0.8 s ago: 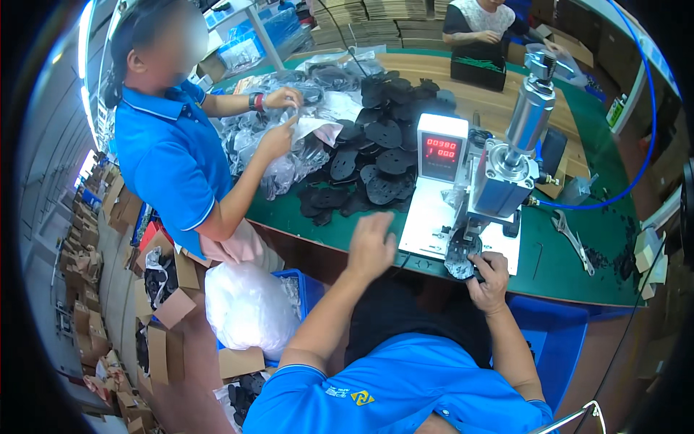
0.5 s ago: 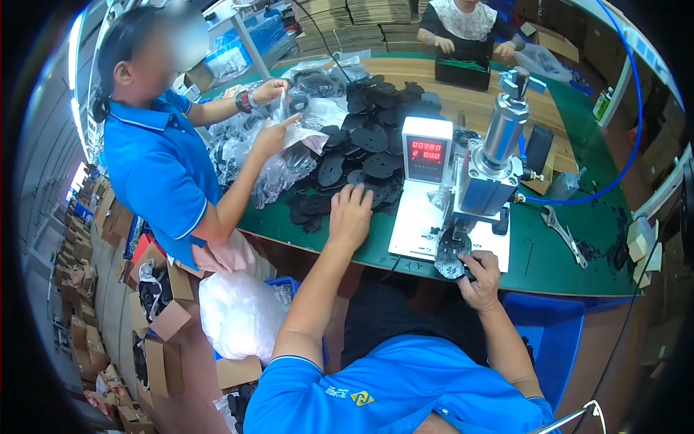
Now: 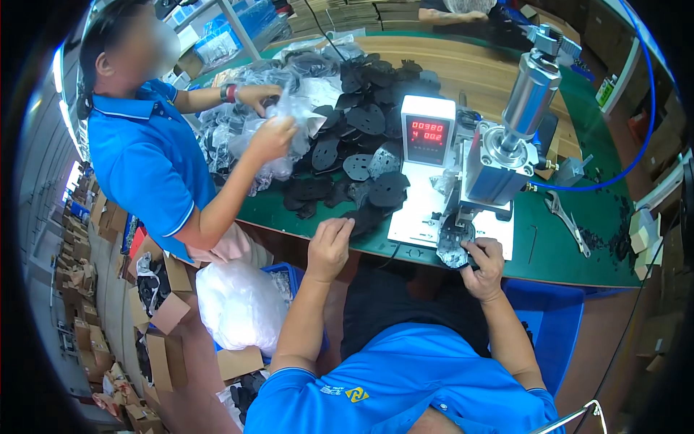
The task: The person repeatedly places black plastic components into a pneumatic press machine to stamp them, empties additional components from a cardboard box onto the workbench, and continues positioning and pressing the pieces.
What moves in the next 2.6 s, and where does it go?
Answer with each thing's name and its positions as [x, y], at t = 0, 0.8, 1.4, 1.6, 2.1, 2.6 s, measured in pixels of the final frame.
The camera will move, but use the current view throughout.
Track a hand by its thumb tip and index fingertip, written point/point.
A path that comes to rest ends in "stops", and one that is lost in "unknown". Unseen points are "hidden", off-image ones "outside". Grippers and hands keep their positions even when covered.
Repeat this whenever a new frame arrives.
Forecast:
black oval plastic plate: [361, 220] [336, 215] [330, 229] [334, 233] [331, 230] [372, 243]
left hand: [346, 234]/[352, 221] [331, 235]/[328, 221] [340, 249]/[337, 226] [343, 250]/[338, 230] [339, 251]/[339, 231] [364, 262]/[376, 242]

